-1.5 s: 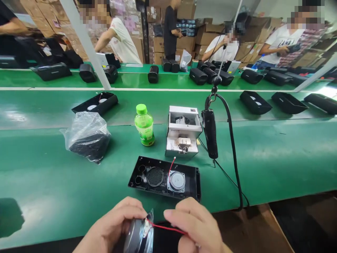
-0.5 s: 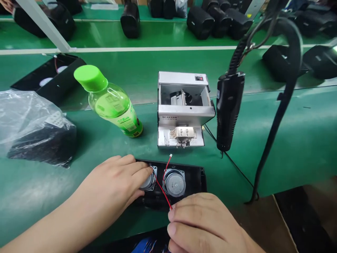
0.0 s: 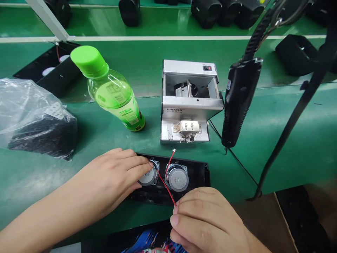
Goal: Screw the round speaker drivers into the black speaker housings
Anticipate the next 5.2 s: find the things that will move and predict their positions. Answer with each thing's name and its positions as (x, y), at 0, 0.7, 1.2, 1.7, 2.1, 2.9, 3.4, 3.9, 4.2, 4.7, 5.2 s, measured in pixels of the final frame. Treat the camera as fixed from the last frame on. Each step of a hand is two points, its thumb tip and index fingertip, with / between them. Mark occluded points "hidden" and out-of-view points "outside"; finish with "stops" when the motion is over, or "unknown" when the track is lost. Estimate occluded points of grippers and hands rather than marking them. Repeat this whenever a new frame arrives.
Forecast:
round speaker driver with red wire: (148, 173) (147, 173) (147, 174) (150, 176) (151, 179) hidden hidden hidden hidden hidden hidden
black electric screwdriver: (239, 104) (239, 104) (239, 104) (244, 108) hidden hidden hidden hidden hidden hidden hidden
left hand: (141, 176)/(153, 170) (141, 175)/(151, 171) (138, 174)/(152, 172) (147, 177)/(163, 168) (153, 185)/(160, 172) (168, 187)/(176, 174) (167, 187)/(183, 172) (179, 178)/(185, 186) (177, 182)/(181, 195) (176, 184)/(183, 178) (169, 184)/(181, 175)
right hand: (175, 237)/(174, 225) (174, 232)/(171, 223) (204, 231)/(193, 195) (238, 100)/(235, 97) unknown

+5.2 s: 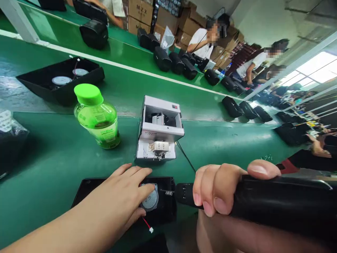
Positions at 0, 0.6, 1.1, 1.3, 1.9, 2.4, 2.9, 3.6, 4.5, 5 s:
black electric screwdriver: hidden (199, 169) (190, 171) (191, 173) (187, 196) (202, 222) (211, 206) (224, 185) (185, 230) (173, 231)
left hand: (139, 204)/(152, 192) (139, 201)/(147, 195) (140, 202)/(147, 194) (139, 203)/(146, 196) (138, 204)/(148, 192) (141, 205)/(148, 191) (142, 208)/(148, 191) (147, 211)/(148, 192) (140, 208)/(143, 195) (141, 207)/(142, 196)

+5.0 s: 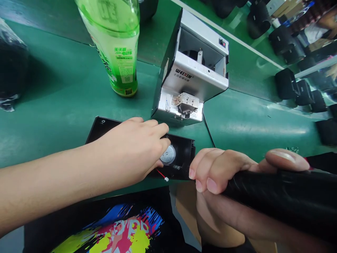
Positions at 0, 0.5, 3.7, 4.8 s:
left hand: (154, 161)/(156, 152) (156, 161)/(157, 153) (168, 196)/(177, 170) (166, 194)/(173, 174)

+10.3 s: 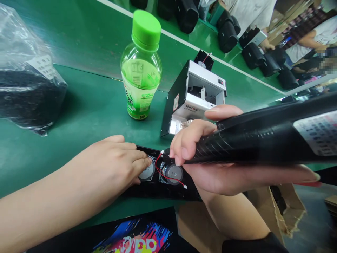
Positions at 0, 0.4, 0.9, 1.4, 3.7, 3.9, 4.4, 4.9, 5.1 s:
left hand: (143, 170)/(146, 171) (138, 173)/(139, 175) (136, 172)/(142, 174) (138, 173)/(148, 169) (141, 177)/(146, 166) (140, 177)/(147, 165) (140, 179)/(146, 166) (137, 177)/(145, 166) (137, 177)/(148, 166)

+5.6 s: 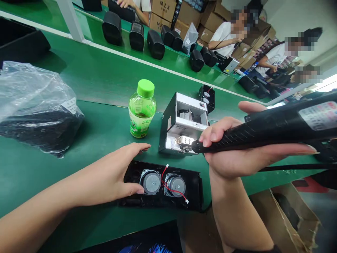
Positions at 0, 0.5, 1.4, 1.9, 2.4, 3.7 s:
black electric screwdriver: (269, 129) (224, 167) (166, 149) (165, 141) (168, 154) (272, 142)
left hand: (141, 187)/(148, 150) (143, 189)/(150, 152) (143, 189)/(149, 161) (137, 182)/(149, 163) (135, 182)/(148, 165) (137, 179)/(148, 156)

